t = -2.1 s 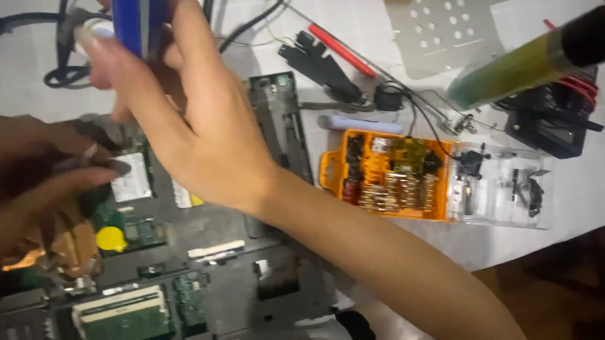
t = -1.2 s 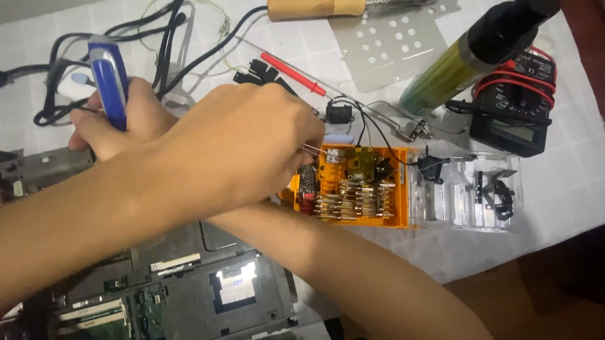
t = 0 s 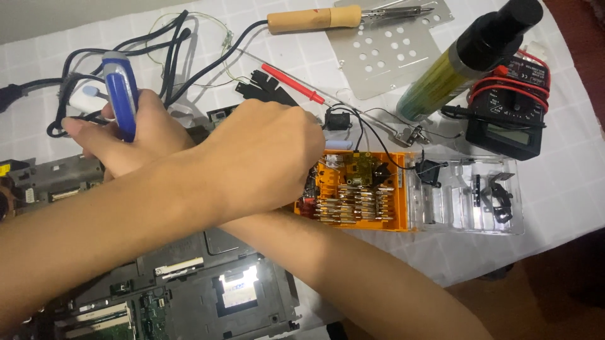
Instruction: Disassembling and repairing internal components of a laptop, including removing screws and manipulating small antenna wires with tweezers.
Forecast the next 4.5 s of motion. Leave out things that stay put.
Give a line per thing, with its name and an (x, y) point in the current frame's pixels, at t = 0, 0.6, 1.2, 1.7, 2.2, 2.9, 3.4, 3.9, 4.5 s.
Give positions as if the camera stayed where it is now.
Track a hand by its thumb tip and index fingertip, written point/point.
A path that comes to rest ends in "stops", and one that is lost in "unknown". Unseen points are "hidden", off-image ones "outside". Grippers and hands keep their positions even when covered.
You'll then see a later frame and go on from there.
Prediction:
blue and grey screwdriver: (124, 106) (124, 108) (118, 134) (125, 123) (125, 124) (124, 119) (52, 85) outside outside
metal tweezers: hidden hidden outside (67, 215) (77, 212) (75, 215) (71, 213) (67, 211) (59, 213)
left hand: (277, 159)/(280, 169) (279, 158)/(274, 166) outside (47, 183)/(56, 181) (56, 182)/(68, 177) (56, 185)/(66, 181) (59, 184)/(69, 180) (52, 183)/(66, 181) (40, 184)/(61, 185)
right hand: (71, 123)/(109, 121) (69, 123)/(111, 122) (85, 84)/(84, 127) (101, 65)/(105, 114) (101, 63)/(100, 111) (99, 61)/(104, 107) (17, 87)/(35, 76) outside outside

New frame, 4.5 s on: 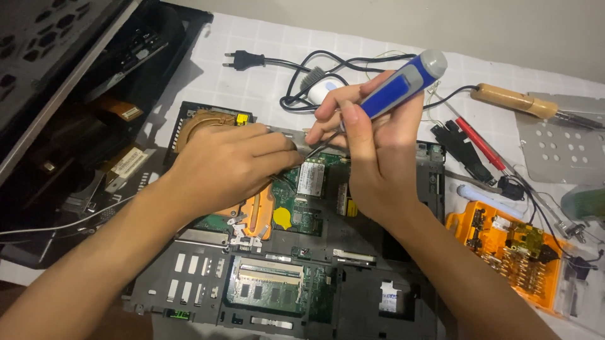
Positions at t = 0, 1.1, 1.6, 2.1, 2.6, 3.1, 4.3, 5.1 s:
blue and grey screwdriver: (382, 100) (306, 91) (311, 95) (325, 97) (319, 116) (301, 103) (303, 135) (309, 123)
metal tweezers: (283, 178) hidden hidden hidden (262, 83) (242, 67) (241, 111) (240, 76)
left hand: (280, 150)/(297, 159) (362, 82)/(356, 69) (315, 55)/(356, 13) (361, 127)/(364, 80) (340, 90)/(357, 59) (292, 66)/(338, 49) (333, 103)/(347, 80) (340, 96)/(344, 77)
right hand: (350, 107)/(362, 97) (294, 131)/(291, 130) (303, 136)/(309, 100) (307, 136)/(311, 114) (284, 139)/(308, 90) (291, 137)/(286, 82) (290, 152)/(295, 119) (297, 147)/(283, 132)

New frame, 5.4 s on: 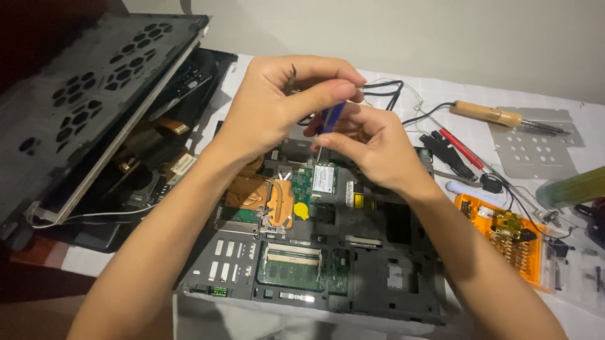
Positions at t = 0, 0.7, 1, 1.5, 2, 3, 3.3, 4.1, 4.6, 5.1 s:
blue and grey screwdriver: (330, 118) (331, 112) (382, 85) (395, 98) (404, 98) (401, 102) (393, 105) (390, 111) (381, 115) (355, 112)
metal tweezers: (290, 77) (287, 73) (300, 112) (314, 153) (314, 146) (311, 156) (310, 148) (305, 112) (304, 112) (321, 98)
left hand: (349, 87)/(358, 85) (340, 82)/(359, 74) (315, 79)/(324, 108) (336, 160)/(328, 172) (331, 148)/(324, 162) (319, 171)/(317, 165) (322, 159)/(318, 161) (323, 113)/(316, 127) (325, 111)/(315, 129) (375, 100)/(373, 80)
right hand: (317, 140)/(310, 128) (316, 134)/(314, 123) (358, 105)/(354, 92) (377, 115)/(371, 106) (386, 110)/(381, 102) (378, 112)/(380, 100) (368, 119)/(373, 105) (362, 128)/(369, 112) (352, 133)/(363, 118) (334, 135)/(346, 118)

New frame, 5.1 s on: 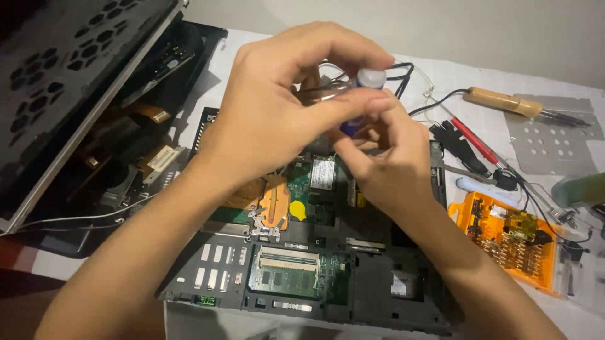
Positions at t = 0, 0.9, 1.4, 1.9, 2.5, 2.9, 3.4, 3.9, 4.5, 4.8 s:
blue and grey screwdriver: (357, 109) (384, 99) (379, 101) (397, 101) (397, 102) (393, 103) (393, 102) (392, 100) (285, 97) (282, 95)
metal tweezers: (317, 93) (285, 98) (300, 140) (279, 124) (269, 125) (273, 141) (277, 130) (267, 128) (247, 93) (246, 92)
left hand: (385, 98)/(383, 72) (311, 97)/(325, 99) (326, 141)/(313, 164) (310, 129)/(314, 125) (296, 125)/(304, 118) (281, 150)/(287, 148) (285, 134)/(275, 158) (282, 130)/(276, 153) (290, 93)/(282, 57) (286, 91)/(281, 57)
right hand: (332, 132)/(346, 113) (355, 123)/(355, 117) (353, 127)/(358, 112) (367, 114)/(372, 107) (368, 112)/(372, 110) (364, 114)/(369, 111) (365, 114)/(368, 109) (365, 113)/(368, 106) (272, 129)/(275, 103) (271, 130)/(275, 113)

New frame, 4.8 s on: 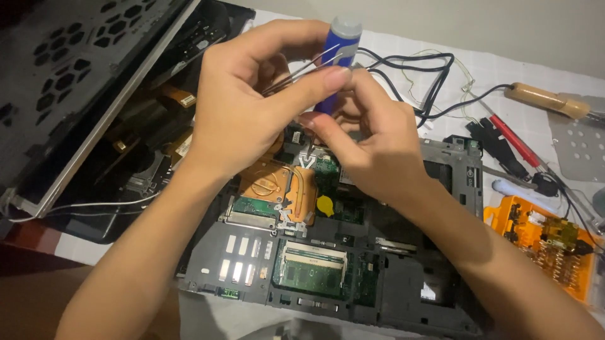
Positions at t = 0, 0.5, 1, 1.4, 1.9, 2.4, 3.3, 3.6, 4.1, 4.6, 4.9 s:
blue and grey screwdriver: (332, 80) (336, 83) (332, 75) (331, 75) (327, 80) (400, 95) (386, 125) (383, 125) (388, 122) (397, 118) (405, 113)
metal tweezers: (297, 75) (309, 71) (312, 69) (295, 82) (305, 98) (302, 83) (350, 134) (322, 121) (322, 122) (314, 121) (341, 135)
left hand: (341, 75)/(339, 37) (363, 70)/(350, 18) (326, 72)/(361, 20) (371, 74)/(362, 53) (322, 104)/(358, 53) (338, 68)/(362, 47) (369, 142)/(358, 151) (336, 127)/(298, 146) (336, 126)/(295, 143) (342, 121)/(310, 148) (361, 143)/(326, 168)
right hand: (313, 117)/(319, 99) (312, 121)/(327, 111) (316, 119)/(304, 99) (305, 126)/(310, 121) (305, 124)/(310, 102) (397, 118)/(391, 124) (383, 143)/(376, 152) (379, 141)/(375, 143) (380, 138)/(378, 149) (387, 132)/(379, 131) (396, 129)/(386, 137)

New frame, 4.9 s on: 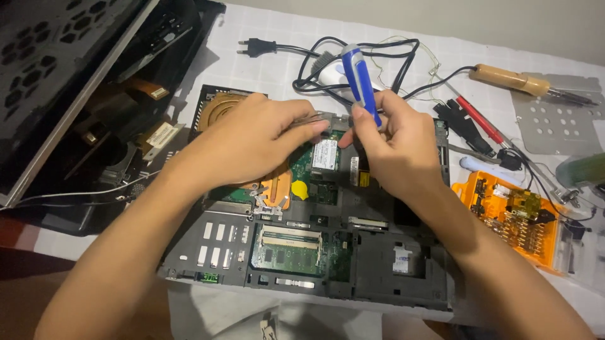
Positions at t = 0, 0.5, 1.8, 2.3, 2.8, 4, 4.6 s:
blue and grey screwdriver: (365, 96) (357, 100) (356, 100) (343, 110) (379, 85) (531, 137) outside
metal tweezers: (304, 120) (274, 94) (279, 100) (314, 129) (285, 96) (301, 154) (308, 180)
left hand: (324, 126)/(293, 152) (290, 98)/(267, 127) (299, 102)/(291, 132) (326, 134)/(314, 158) (303, 91)/(311, 112) (328, 157)/(311, 146) (328, 181)/(319, 172)
right hand: (357, 111)/(350, 120) (348, 117)/(347, 127) (348, 119)/(345, 124) (339, 129)/(342, 134) (374, 93)/(365, 114) (522, 109)/(446, 162) outside/(590, 166)

